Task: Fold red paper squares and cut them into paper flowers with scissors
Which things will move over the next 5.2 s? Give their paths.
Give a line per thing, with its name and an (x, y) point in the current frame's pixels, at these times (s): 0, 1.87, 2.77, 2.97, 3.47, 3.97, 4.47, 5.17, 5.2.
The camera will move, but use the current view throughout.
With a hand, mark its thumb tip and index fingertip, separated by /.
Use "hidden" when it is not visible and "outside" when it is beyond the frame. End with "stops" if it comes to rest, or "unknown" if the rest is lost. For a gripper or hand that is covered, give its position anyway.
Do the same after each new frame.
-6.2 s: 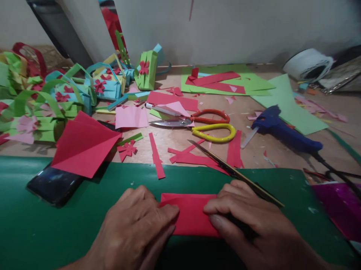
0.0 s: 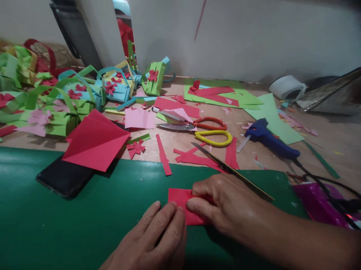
folded red paper sheet: (191, 206) (195, 206) (193, 205) (194, 205) (195, 207) (196, 207) (195, 207) (202, 206) (203, 207)
right hand: (190, 200)/(213, 213) (215, 194)/(222, 204) (220, 226)/(194, 211) (221, 233)/(194, 214) (253, 244)/(219, 218) (247, 246)/(216, 228) (241, 242)/(220, 231) (235, 245)/(216, 226) (236, 247)/(215, 225)

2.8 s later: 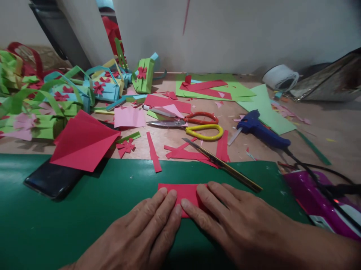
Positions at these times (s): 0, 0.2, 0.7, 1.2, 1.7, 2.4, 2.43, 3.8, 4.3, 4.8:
folded red paper sheet: (183, 199) (183, 200) (185, 201) (185, 201) (184, 201) (191, 200) (191, 201) (197, 196) (206, 203) (194, 203)
left hand: (159, 241)/(182, 214) (158, 245)/(183, 218) (170, 243)/(192, 218) outside/(181, 218) outside/(154, 222) (185, 239)/(190, 206) (184, 231)/(190, 204) (185, 190)/(185, 192) (177, 205)/(191, 228) (192, 211)/(196, 213)
right hand: (208, 218)/(184, 205) (208, 224)/(183, 208) (237, 233)/(208, 211) (231, 236)/(206, 220) (226, 232)/(210, 223) (222, 235)/(205, 218) (222, 237)/(204, 218) (212, 198)/(211, 211) (245, 200)/(230, 214) (218, 196)/(225, 215)

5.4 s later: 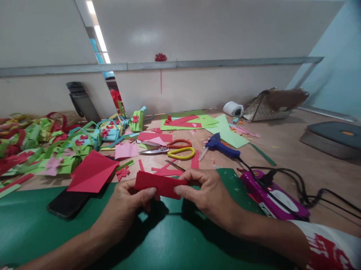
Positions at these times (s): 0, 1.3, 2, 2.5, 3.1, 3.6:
folded red paper sheet: (161, 184) (137, 173) (128, 166) (118, 155) stops
scissors with yellow and red handles: (168, 150) (167, 151) (168, 145) (174, 167) (170, 177) (170, 178)
left hand: (157, 188)/(156, 197) (141, 172)/(131, 178) (136, 170)/(120, 172) (117, 153)/(110, 161) (120, 154)/(106, 162) (121, 154)/(108, 163)
right hand: (177, 188)/(179, 192) (176, 156)/(174, 150) (173, 156)/(168, 142) (178, 186)/(167, 171) (165, 206)/(164, 185) (163, 205)/(165, 187)

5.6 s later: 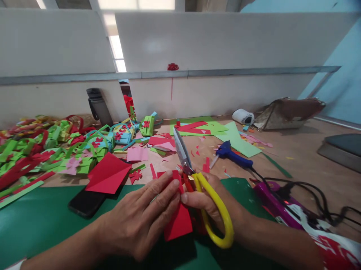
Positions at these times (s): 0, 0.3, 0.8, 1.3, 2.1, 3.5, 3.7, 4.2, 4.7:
folded red paper sheet: (176, 207) (178, 194) (173, 198) (144, 162) (141, 159) (142, 160) (142, 160) (161, 190) (167, 199)
scissors with yellow and red handles: (190, 171) (194, 166) (190, 170) (196, 180) (195, 191) (196, 192) (195, 191) (196, 152) (196, 163)
left hand: (168, 221)/(186, 205) (161, 178)/(163, 166) (180, 202)/(181, 205) (144, 166)/(131, 167) (145, 163)/(136, 166) (147, 165)/(134, 169) (147, 165)/(134, 169) (165, 188)/(160, 192) (171, 196)/(172, 196)
right hand: (178, 198)/(186, 185) (183, 190)/(188, 175) (180, 194)/(184, 180) (198, 199)/(182, 183) (192, 214)/(173, 192) (185, 210)/(177, 191) (185, 213)/(177, 195) (202, 159)/(200, 148) (195, 170)/(188, 160)

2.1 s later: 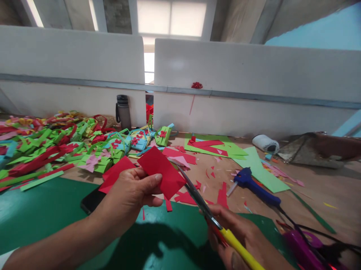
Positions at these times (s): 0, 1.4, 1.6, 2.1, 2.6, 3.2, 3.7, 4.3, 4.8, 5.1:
folded red paper sheet: (161, 173) (162, 174) (162, 174) (177, 211) (182, 224) (190, 232) (196, 227) (207, 250) (205, 255) (206, 253)
scissors with yellow and red handles: (215, 223) (213, 222) (213, 222) (213, 174) (213, 187) stops
left hand: (165, 177)/(156, 179) (166, 179)/(154, 182) (166, 179)/(153, 181) (181, 210)/(174, 213) (187, 221)/(187, 221) (186, 209)/(193, 222) (202, 235)/(200, 220) (224, 263)/(221, 255) (208, 238)/(205, 244) (207, 237)/(210, 242)
right hand: (216, 254)/(187, 216) (201, 243)/(191, 216) (201, 247)/(191, 221) (219, 184)/(218, 171) (211, 196)/(205, 182) (211, 254)/(195, 253) (200, 241)/(201, 250) (207, 233)/(218, 257) (204, 255)/(198, 254) (202, 258)/(189, 256)

